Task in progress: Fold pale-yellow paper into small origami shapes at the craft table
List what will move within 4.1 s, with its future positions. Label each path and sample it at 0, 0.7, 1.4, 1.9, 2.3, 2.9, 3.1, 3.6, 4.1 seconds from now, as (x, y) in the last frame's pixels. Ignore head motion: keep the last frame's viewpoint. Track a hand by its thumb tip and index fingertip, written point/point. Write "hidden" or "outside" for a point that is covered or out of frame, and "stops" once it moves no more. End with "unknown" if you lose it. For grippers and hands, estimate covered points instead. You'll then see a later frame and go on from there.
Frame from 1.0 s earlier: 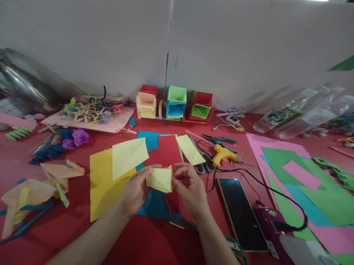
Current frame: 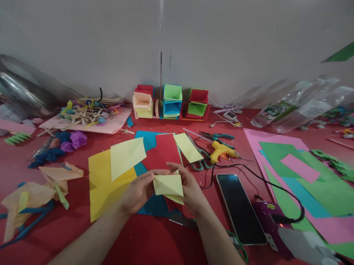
small folded pale-yellow origami paper: (169, 187) (162, 178) (169, 181) (169, 184) (168, 182) (164, 181) (163, 181) (159, 182) (165, 182)
left hand: (155, 174)/(166, 170) (149, 167)/(154, 164) (153, 185)/(157, 170) (153, 186)/(158, 175) (162, 188)/(161, 165) (167, 189)/(164, 168) (153, 186)/(161, 166) (154, 176)/(155, 162) (158, 200)/(162, 169)
right hand: (165, 182)/(166, 165) (170, 174)/(174, 171) (177, 173)/(177, 177) (176, 177)/(176, 179) (174, 174)/(177, 179) (168, 176)/(169, 180) (167, 175)/(167, 180) (164, 176)/(166, 181) (172, 175)/(175, 180)

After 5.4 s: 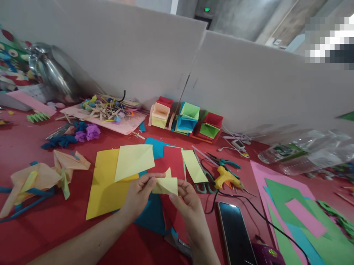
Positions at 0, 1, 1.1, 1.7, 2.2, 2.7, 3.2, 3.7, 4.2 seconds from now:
small folded pale-yellow origami paper: (166, 184) (172, 189) (172, 189) (169, 189) (168, 189) (171, 192) (169, 191) (166, 189) (166, 187)
left hand: (157, 177)/(163, 174) (162, 188)/(169, 178) (161, 185)/(168, 176) (159, 181)/(165, 174) (156, 177)/(163, 173) (160, 206)/(168, 180) (160, 193)/(165, 179) (162, 183)/(161, 189) (160, 181)/(160, 188)
right hand: (171, 191)/(173, 182) (182, 187)/(182, 182) (187, 187)/(184, 183) (179, 190)/(179, 190) (178, 190)/(179, 187) (180, 192)/(181, 187) (179, 193)/(179, 191) (175, 194)/(175, 190) (175, 193)/(175, 189)

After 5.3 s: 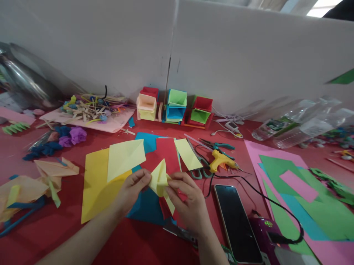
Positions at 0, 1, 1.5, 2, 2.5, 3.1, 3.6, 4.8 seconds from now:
small folded pale-yellow origami paper: (160, 182) (164, 185) (171, 167) (170, 150) (168, 159) (174, 161) (173, 160) (164, 153)
left hand: (150, 175)/(150, 182) (157, 186)/(164, 176) (158, 166)/(166, 160) (156, 136)/(158, 135) (165, 162)/(170, 153) (166, 161)/(174, 157) (167, 163)/(175, 157) (153, 138)/(156, 128)
right hand: (168, 188)/(164, 188) (170, 185)/(164, 184) (176, 168)/(174, 158) (175, 149)/(174, 145) (178, 158)/(170, 161) (179, 163)/(175, 159) (185, 162)/(178, 158) (172, 153)/(177, 161)

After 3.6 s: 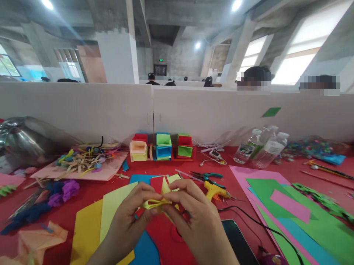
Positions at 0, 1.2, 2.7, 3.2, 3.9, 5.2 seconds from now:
small folded pale-yellow origami paper: (159, 202) (153, 196) (157, 194) (159, 195) (153, 195) (149, 197)
left hand: (155, 206)/(161, 199) (143, 184)/(145, 173) (141, 184)/(146, 182) (145, 188)/(150, 187) (142, 183)/(143, 191) (142, 184)/(146, 185)
right hand: (168, 202)/(161, 200) (160, 195)/(165, 201) (166, 193)/(169, 198) (166, 191)/(170, 197) (161, 190)/(163, 192) (163, 196)/(163, 196)

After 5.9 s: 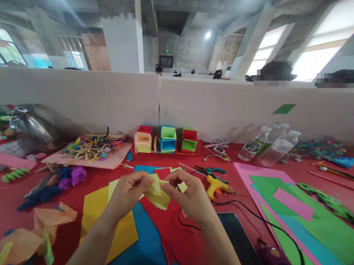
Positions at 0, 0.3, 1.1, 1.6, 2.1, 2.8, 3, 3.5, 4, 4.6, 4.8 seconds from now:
small folded pale-yellow origami paper: (157, 191) (158, 192) (155, 193) (154, 187) (152, 187) (156, 189) (156, 189) (156, 188) (154, 176) (159, 174) (158, 178)
left hand: (153, 180)/(153, 186) (157, 183)/(158, 173) (149, 173)/(151, 176) (156, 183)/(153, 172) (153, 176)/(152, 179) (153, 176)/(157, 182) (153, 176)/(154, 184) (149, 173)/(154, 176) (151, 174)/(153, 177) (159, 176)/(161, 170) (157, 175)/(156, 168)
right hand: (164, 184)/(166, 187) (166, 182)/(168, 190) (161, 182)/(163, 187) (164, 180)/(165, 182) (160, 182)/(164, 182) (156, 185)/(160, 181) (156, 186)/(161, 188) (159, 185)/(171, 192) (172, 170)/(169, 174) (161, 177)/(162, 171) (158, 179)/(159, 171)

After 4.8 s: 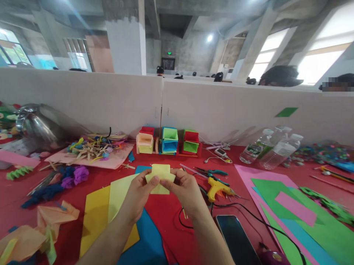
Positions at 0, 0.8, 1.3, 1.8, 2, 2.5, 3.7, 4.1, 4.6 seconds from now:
small folded pale-yellow origami paper: (160, 178) (169, 184) (161, 232) (170, 223) (170, 220) (163, 227) (150, 242) stops
left hand: (160, 176)/(158, 169) (165, 191)/(162, 195) (161, 223)/(167, 221) (172, 236)/(170, 224) (166, 229)/(161, 243) (161, 223)/(162, 232) outside/(148, 252) (140, 263)/(147, 256) (137, 262)/(147, 254)
right hand: (161, 180)/(161, 172) (169, 191)/(178, 197) (169, 243)/(172, 246) (173, 226)/(173, 226) (176, 223)/(178, 230) (167, 237)/(168, 234) (156, 264)/(151, 255) stops

